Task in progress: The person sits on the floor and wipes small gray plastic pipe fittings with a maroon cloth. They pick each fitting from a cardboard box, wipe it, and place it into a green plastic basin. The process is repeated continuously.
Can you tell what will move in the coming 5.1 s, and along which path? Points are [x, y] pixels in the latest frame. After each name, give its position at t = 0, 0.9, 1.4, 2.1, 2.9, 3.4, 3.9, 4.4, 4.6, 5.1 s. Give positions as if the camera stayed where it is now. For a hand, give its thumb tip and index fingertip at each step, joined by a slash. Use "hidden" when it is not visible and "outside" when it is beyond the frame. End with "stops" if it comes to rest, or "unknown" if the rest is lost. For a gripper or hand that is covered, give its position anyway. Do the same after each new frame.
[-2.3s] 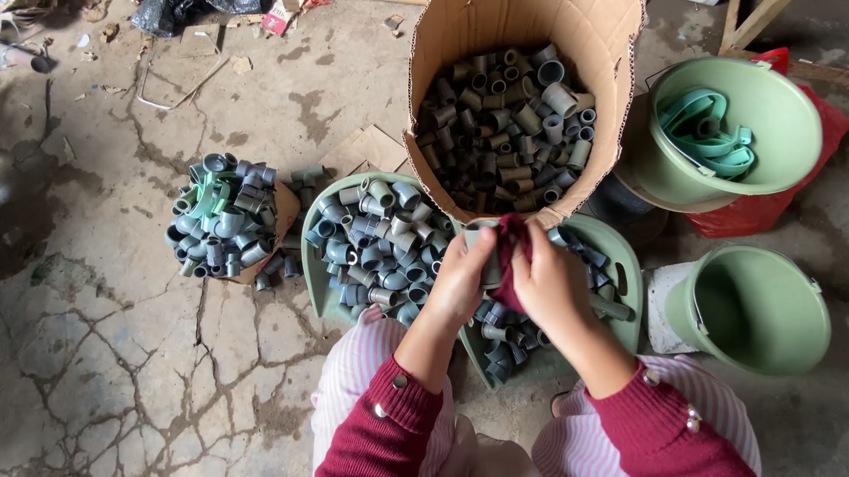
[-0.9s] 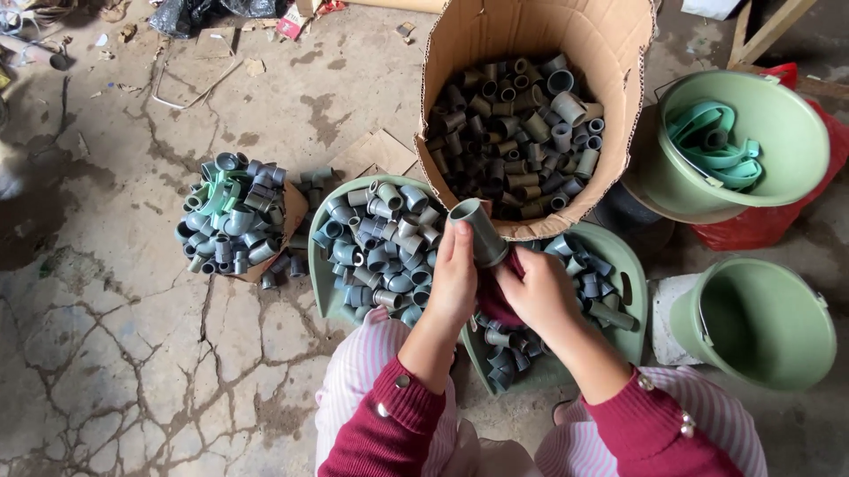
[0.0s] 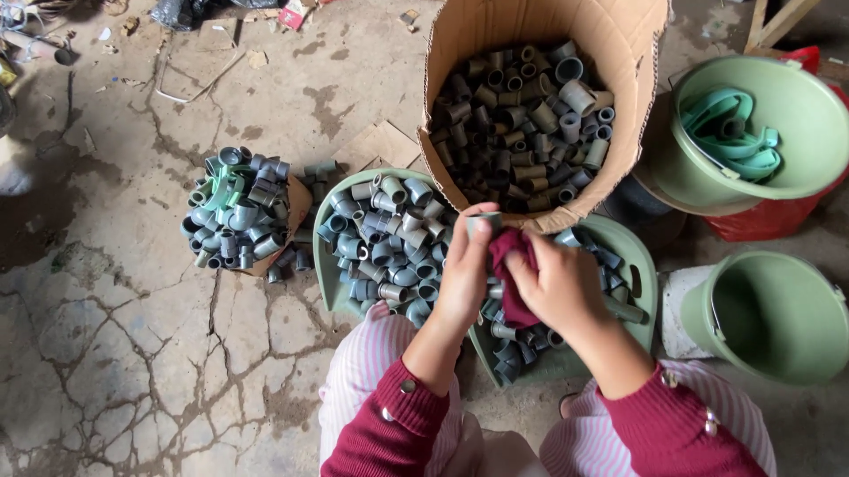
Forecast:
maroon cloth: [512, 272] [487, 263] [507, 262] [510, 266] [485, 264] [494, 261] [540, 233] [497, 265] [513, 259] [515, 246]
gray pipe fitting: [484, 232] [478, 231] [481, 250] [488, 231] [480, 227] [475, 227] [489, 238] [478, 225] [471, 233] [481, 219]
left hand: [482, 221]/[493, 205] [447, 208]/[469, 207] [456, 207]/[481, 226] [469, 212]/[503, 201] [466, 208]/[481, 206] [474, 213]/[484, 221] [467, 195]/[518, 218] [467, 220]/[485, 224] [442, 208]/[494, 213] [472, 222]/[482, 205]
right hand: [498, 255]/[511, 244] [480, 265]/[501, 264] [497, 248]/[521, 261] [504, 245]/[512, 265] [480, 271]/[497, 259] [485, 261]/[499, 255] [541, 230]/[571, 185] [491, 278]/[480, 262] [511, 250]/[497, 237] [516, 246]/[504, 228]

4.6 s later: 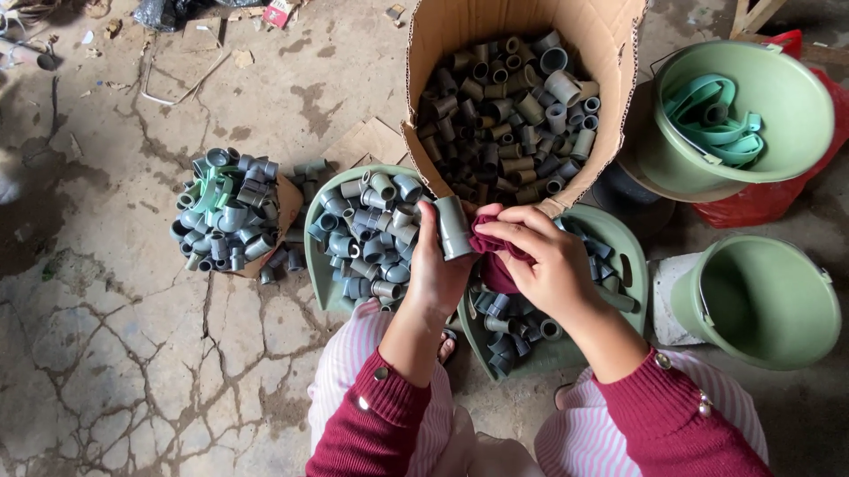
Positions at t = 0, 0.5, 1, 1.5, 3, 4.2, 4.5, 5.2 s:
maroon cloth: [495, 252] [497, 238] [503, 235] [483, 251] [526, 250] [563, 219] [712, 177] [718, 157]
gray pipe fitting: [454, 227] [465, 213] [460, 218] [447, 207] [492, 236] [539, 260] [587, 264] [662, 209]
left hand: [424, 202]/[476, 206] [456, 216]/[466, 199] [484, 219]/[463, 191] [426, 211]/[444, 206] [498, 240]/[501, 223] [562, 275]/[542, 236] [598, 261]/[585, 262] [520, 97]/[523, 94]
right hand: [492, 242]/[478, 230] [499, 239]/[485, 221] [507, 242]/[495, 228] [487, 256]/[471, 250] [530, 219]/[532, 229] [551, 192]/[571, 180] [781, 133]/[783, 138] [759, 140]/[739, 146]

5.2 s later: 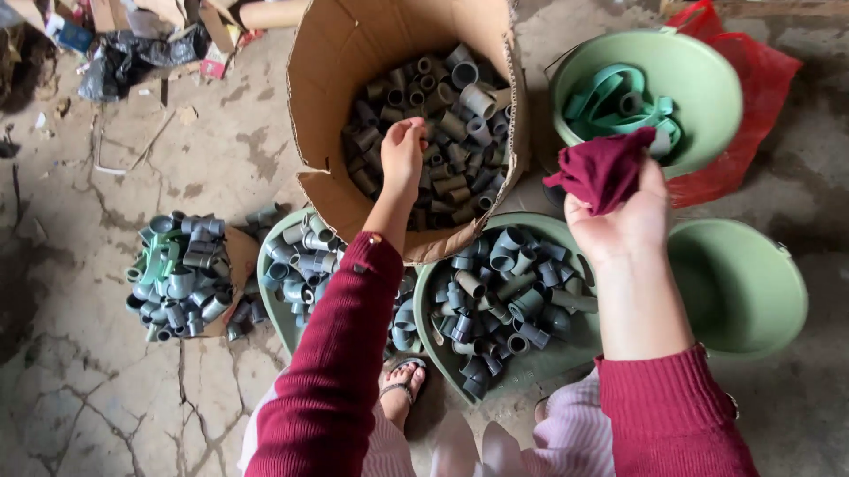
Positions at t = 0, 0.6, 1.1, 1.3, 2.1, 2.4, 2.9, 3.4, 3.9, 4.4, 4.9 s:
maroon cloth: [601, 168] [510, 159] [510, 166] [512, 176] [453, 298] [408, 313] [389, 312] [386, 313] [386, 338] [375, 338] [370, 327]
gray pipe fitting: [575, 221] [638, 151] [638, 151] [638, 151] hidden hidden hidden hidden hidden hidden hidden
blue-gray threaded pipe fitting: hidden hidden hidden [424, 150] [383, 281] [374, 279] [369, 267] [349, 278] [374, 288] [366, 286] [350, 275]
left hand: [418, 126]/[423, 121] [411, 194]/[413, 178] [434, 180]/[420, 168] [431, 154]/[416, 150] [358, 269]/[383, 264] [351, 276]/[382, 259] [347, 267]/[371, 238] [306, 273]/[345, 253] [330, 283]/[370, 266] [320, 282]/[357, 264] [333, 268]/[355, 257]
right hand: [636, 147]/[619, 154] [529, 137]/[524, 138] [526, 143]/[520, 144] [530, 150]/[524, 152] [422, 277]/[426, 249] [393, 312]/[397, 295] [365, 304]/[375, 292] [377, 310]/[374, 298] [369, 332]/[365, 321] [354, 332]/[354, 325] [349, 324]/[361, 309]

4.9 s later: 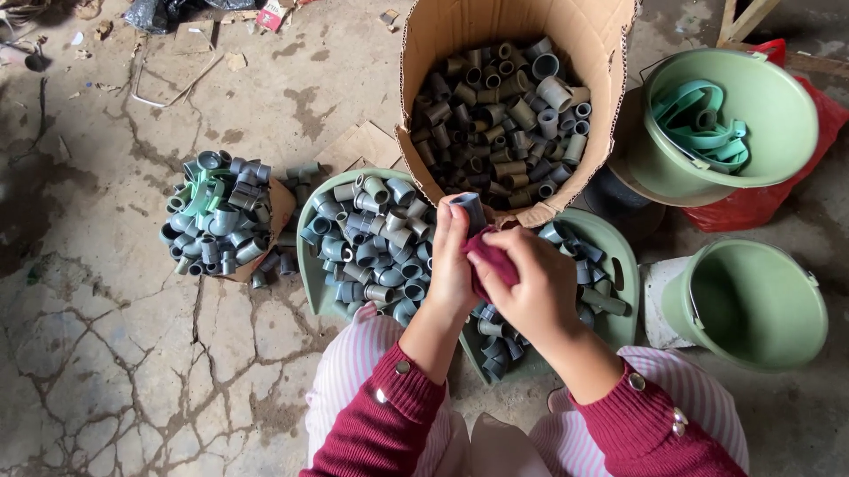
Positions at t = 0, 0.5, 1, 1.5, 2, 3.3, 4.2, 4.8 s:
maroon cloth: [490, 261] [491, 251] [493, 249] [503, 239] [522, 234] [527, 237] [540, 247] [528, 267]
blue-gray threaded pipe fitting: [468, 215] [480, 212] [472, 212] [480, 220] [494, 236] [506, 211] [521, 225] [512, 231]
left hand: [457, 205]/[473, 200] [457, 203]/[485, 197] [448, 200]/[482, 193] [458, 204]/[476, 204] [457, 222]/[504, 226] [498, 221]/[500, 227] [517, 241]/[513, 240] [505, 240]/[507, 248]
right hand: [469, 256]/[484, 243] [479, 258]/[486, 238] [477, 246]/[481, 229] [495, 225]/[499, 212] [510, 212]/[520, 199] [498, 229]/[516, 196] [529, 205]/[535, 217] [501, 236]/[516, 257]

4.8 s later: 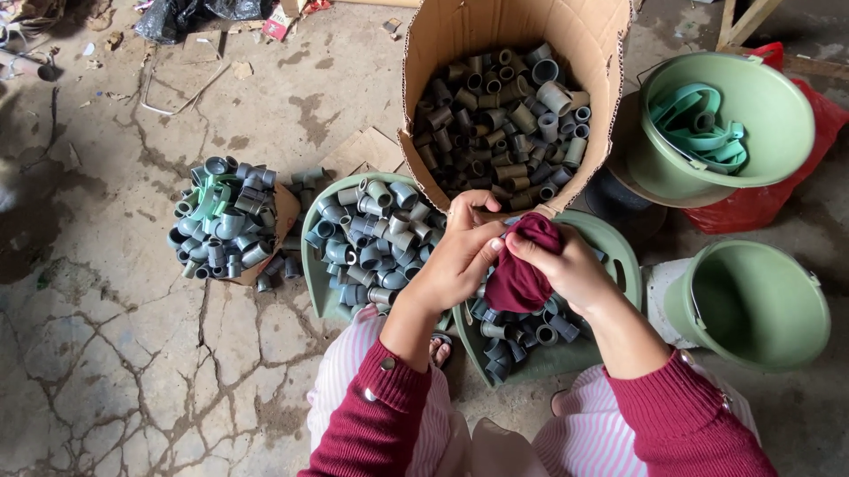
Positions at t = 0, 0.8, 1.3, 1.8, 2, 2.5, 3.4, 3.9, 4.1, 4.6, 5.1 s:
maroon cloth: [523, 265] [533, 260] [526, 260] [517, 265] [524, 254] [525, 257] [522, 274] [520, 255] [512, 250] [546, 242] [508, 253]
blue-gray threaded pipe fitting: [507, 231] [517, 234] [509, 237] [501, 236] [503, 234] [502, 227] [507, 229] [495, 230] [492, 235] [510, 240] [484, 239]
left hand: [501, 239]/[503, 248] [515, 245]/[520, 243] [510, 253]/[510, 248] [494, 251]/[502, 248] [489, 250]/[503, 242] [498, 237]/[493, 247] [485, 216]/[500, 221] [480, 219]/[482, 240] [485, 220]/[483, 237] [478, 221]/[493, 233] [460, 210]/[479, 227]
right hand: [496, 235]/[512, 256] [519, 211]/[521, 226] [519, 208]/[520, 237] [488, 238]/[501, 250] [512, 208]/[513, 235] [509, 211]/[518, 246] [498, 240]/[504, 245] [504, 209]/[508, 234] [460, 258]/[487, 245] [528, 218]/[529, 238] [485, 260]/[496, 204]

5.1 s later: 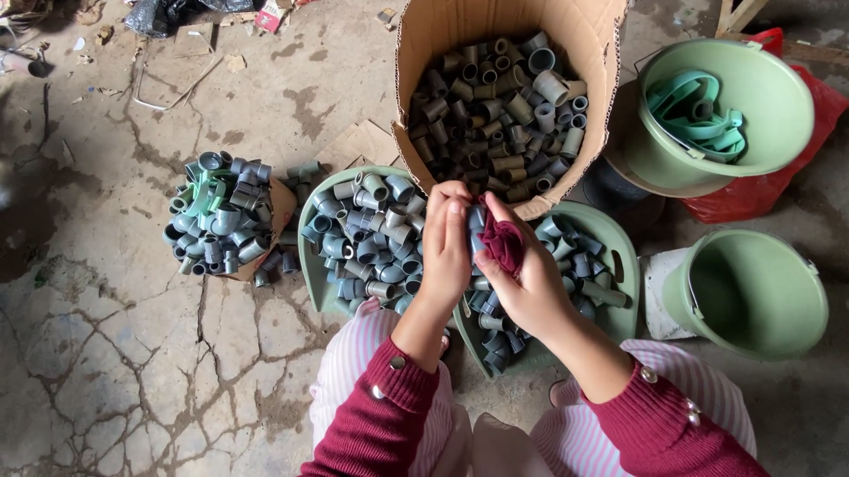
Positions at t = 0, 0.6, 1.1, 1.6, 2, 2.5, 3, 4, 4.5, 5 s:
maroon cloth: [501, 245] [548, 224] [553, 197] [504, 244] [543, 225] [516, 246] [546, 236] [496, 226] [522, 223] [517, 204]
blue-gray threaded pipe fitting: [478, 231] [514, 199] [490, 189] [466, 209] [473, 196] [480, 211] [497, 231] [475, 220] [497, 237] [482, 202]
left hand: [453, 202]/[473, 219] [497, 211]/[498, 216] [481, 201]/[491, 191] [448, 191]/[462, 201] [499, 217]/[442, 163] [504, 229]/[471, 177] [501, 233]/[506, 208] [487, 195]/[493, 206] [486, 207]/[486, 223] [456, 203]/[474, 205]
right hand: [478, 252]/[490, 195] [511, 218]/[524, 181] [519, 207]/[552, 159] [486, 251]/[481, 220] [529, 235]/[529, 192] [508, 262]/[500, 218] [523, 224]/[540, 191] [457, 249]/[490, 183] [495, 204]/[507, 228] [470, 227]/[515, 163]

